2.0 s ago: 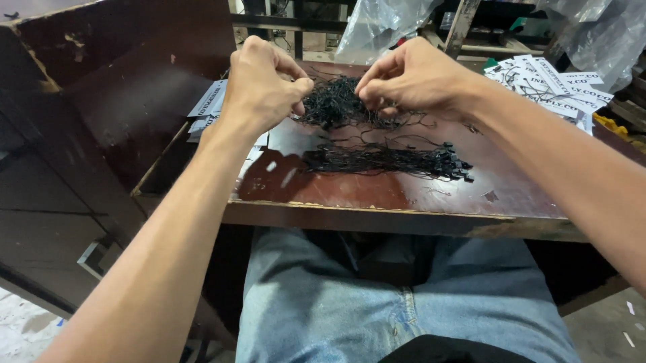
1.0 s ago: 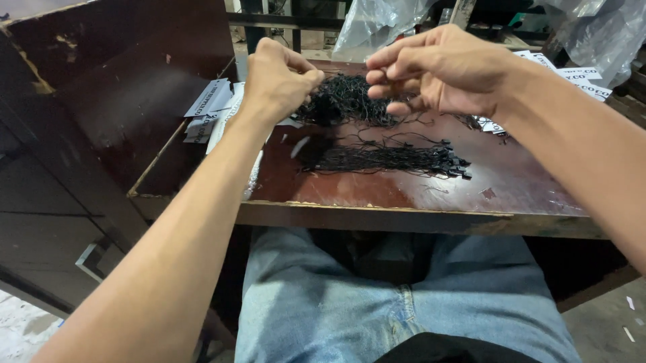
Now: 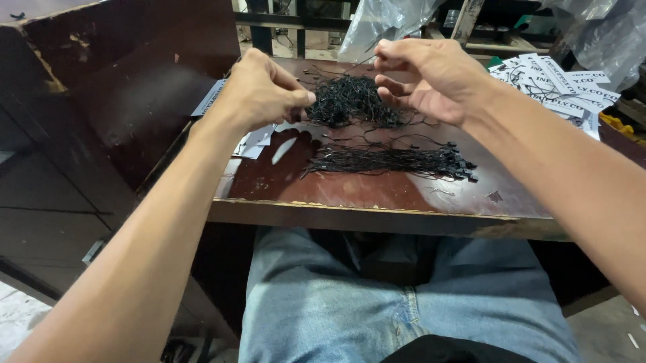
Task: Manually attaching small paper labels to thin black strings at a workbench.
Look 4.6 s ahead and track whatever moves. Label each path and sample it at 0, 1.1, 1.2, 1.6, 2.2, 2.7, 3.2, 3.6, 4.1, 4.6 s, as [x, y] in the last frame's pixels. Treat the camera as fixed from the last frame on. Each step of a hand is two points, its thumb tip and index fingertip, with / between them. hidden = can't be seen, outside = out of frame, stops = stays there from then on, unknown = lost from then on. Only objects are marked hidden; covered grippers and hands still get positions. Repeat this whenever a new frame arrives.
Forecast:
white printed paper label: hidden hidden hidden hidden hidden hidden [348, 86] [354, 97] [354, 102] [355, 110]
thin black string: [348, 71] [368, 99] [362, 103] [365, 105] [379, 91] [381, 91] [374, 82] [382, 76] stops
left hand: [315, 98]/[310, 108] [228, 89]/[240, 66] [221, 79]/[237, 68] [218, 79]/[235, 77] [259, 53]/[257, 73] [316, 48]/[309, 79] [367, 52]/[374, 72] [380, 68]/[381, 73] [381, 77]/[379, 74] [374, 77]/[373, 80]
right hand: [378, 46]/[377, 58] [364, 93]/[366, 89] [359, 92]/[361, 92] [362, 96]/[363, 93] [376, 78]/[378, 74] [381, 78]/[379, 76] [374, 80]/[371, 87] [379, 86]/[374, 86] [379, 89]/[374, 91] [381, 80]/[376, 67]

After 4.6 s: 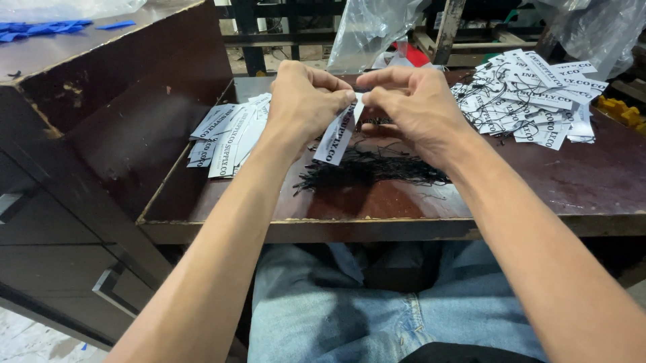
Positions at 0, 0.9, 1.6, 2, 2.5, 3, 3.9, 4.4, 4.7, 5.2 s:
white printed paper label: [338, 129] [352, 139] [361, 135] [373, 133] [383, 132] [497, 72] [519, 76] [532, 78] stops
thin black string: [359, 97] [355, 100] [345, 86] [338, 77] [348, 88] [473, 74] hidden hidden hidden hidden
tangled clump of black strings: [365, 119] [365, 119] [365, 119] [365, 119] [365, 119] [365, 119] [365, 119] [365, 119] [365, 119] [347, 104]
left hand: [353, 96]/[353, 99] [360, 91]/[359, 95] [331, 61]/[334, 64] [301, 40]/[304, 45] [272, 44]/[277, 53] [306, 112]/[309, 106] [288, 147]/[294, 147] [288, 153]/[297, 155] stops
right hand: [360, 99]/[354, 87] [352, 99]/[352, 106] [365, 108]/[373, 99] [378, 106]/[386, 96] [392, 104]/[395, 96] [501, 37]/[496, 37] [477, 60]/[476, 54] [320, 109]/[332, 111] [323, 100]/[326, 109] [343, 79]/[345, 81]

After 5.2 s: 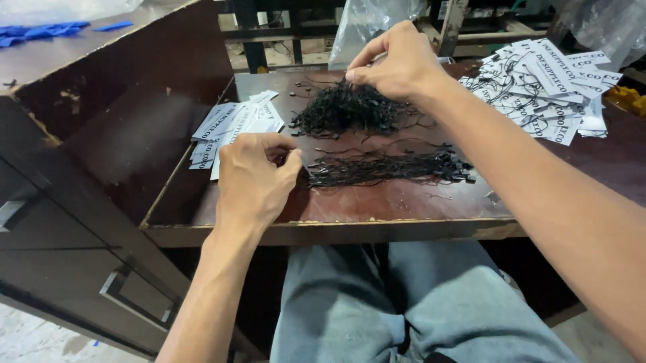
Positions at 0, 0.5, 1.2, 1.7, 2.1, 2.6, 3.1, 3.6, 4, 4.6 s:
thin black string: [350, 86] [340, 81] [343, 91] [337, 83] [336, 85] [336, 80] [331, 74] [299, 90] [286, 87] [270, 86]
tangled clump of black strings: [349, 109] [350, 114] [351, 122] [334, 118] [326, 118] [327, 121] [327, 125] [307, 132] [306, 136] [310, 132]
left hand: [293, 153]/[302, 154] [296, 138]/[306, 141] [335, 113]/[334, 112] [300, 84]/[306, 85] [306, 81]/[312, 80] [298, 73]/[302, 80] [297, 78]/[296, 76] [291, 83]/[290, 74] [277, 79]/[278, 70] [267, 77]/[264, 74]
right hand: [345, 78]/[348, 80] [344, 61]/[339, 70] [360, 67]/[353, 65] [365, 78]/[358, 80] [358, 90]/[355, 92] [367, 83]/[362, 85] [372, 83]/[366, 85] [328, 85]/[329, 89] [322, 126]/[315, 111] [305, 91]/[308, 96]

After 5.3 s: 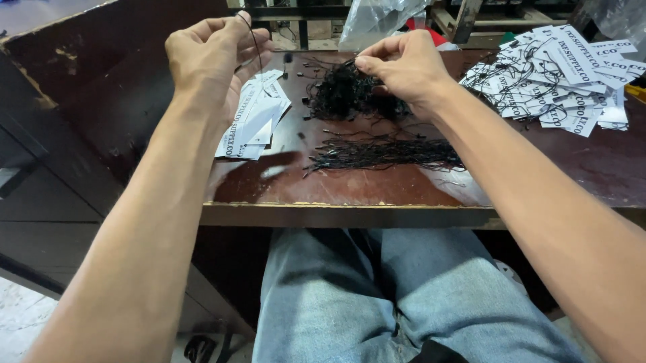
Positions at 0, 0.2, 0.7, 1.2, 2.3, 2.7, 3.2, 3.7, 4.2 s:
white printed paper label: hidden hidden hidden hidden hidden hidden hidden [280, 87] [303, 110]
thin black string: [257, 50] [250, 61] [245, 55] [286, 71] [340, 80] [348, 85] [346, 93] [340, 92] [338, 95]
tangled clump of black strings: [348, 91] [353, 90] [359, 83] stops
left hand: [249, 13]/[248, 26] [240, 27]/[240, 33] [240, 45]/[244, 47] [273, 67]/[281, 68] [325, 116]/[333, 124] [288, 106]/[264, 91] [265, 102]/[264, 107] [288, 68]/[288, 81] [311, 83]/[317, 79]
right hand: [355, 63]/[358, 63] [366, 63]/[364, 59] [383, 62]/[382, 53] [273, 97]/[276, 109] [348, 60]/[340, 63] [346, 72]/[345, 84] [337, 88]/[339, 96] [338, 83]/[337, 92] [335, 90]/[331, 93]

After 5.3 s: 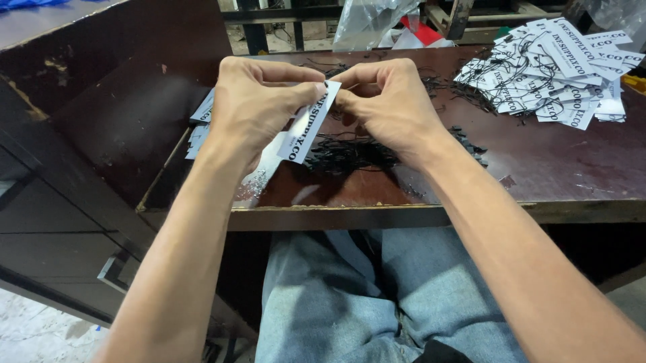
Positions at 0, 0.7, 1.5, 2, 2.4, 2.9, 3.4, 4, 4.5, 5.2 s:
white printed paper label: [309, 122] [302, 101] [324, 85] [354, 77] [374, 72] [415, 68] [492, 47] [594, 27] [587, 31] [563, 43]
thin black string: [333, 89] [325, 78] [289, 72] [295, 71] [313, 66] [371, 59] [448, 51] hidden hidden hidden
left hand: [325, 89]/[327, 81] [304, 66]/[307, 58] [286, 65]/[292, 66] [273, 72]/[278, 72] [259, 70]/[261, 73] [259, 75]/[261, 78] [294, 98]/[299, 96] [275, 105]/[277, 107] [282, 113]/[285, 114] [278, 129]/[287, 133]
right hand: [318, 90]/[319, 98] [331, 88]/[333, 86] [347, 93]/[346, 90] [380, 81]/[378, 76] [401, 79]/[397, 74] [442, 80]/[437, 70] [526, 49]/[521, 47] [625, 23]/[626, 20] [560, 27]/[567, 27] [325, 98]/[322, 96]

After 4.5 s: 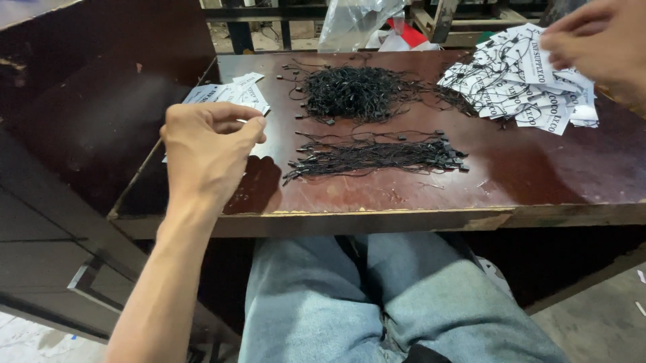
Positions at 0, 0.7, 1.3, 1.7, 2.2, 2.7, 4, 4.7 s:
white printed paper label: [563, 39] [539, 53] stops
thin black string: hidden hidden hidden hidden [326, 92] [318, 92] [303, 90] [261, 125]
tangled clump of black strings: [353, 93] [353, 93] [353, 93] [353, 93] [326, 104] [335, 111] [329, 102] [333, 92]
left hand: [262, 116]/[266, 117] [258, 132]/[268, 137] [258, 132]/[269, 136] [258, 131]/[268, 137] [293, 110]/[301, 113] [320, 77]/[318, 78] [308, 104]/[299, 93] [266, 106]/[260, 98]
right hand: [538, 34]/[544, 35] [308, 100]/[305, 99] [303, 85]/[307, 94] [312, 114]/[321, 125] [322, 79]/[326, 92] [313, 101]/[318, 94] [322, 59]/[324, 65] [344, 49]/[343, 55]

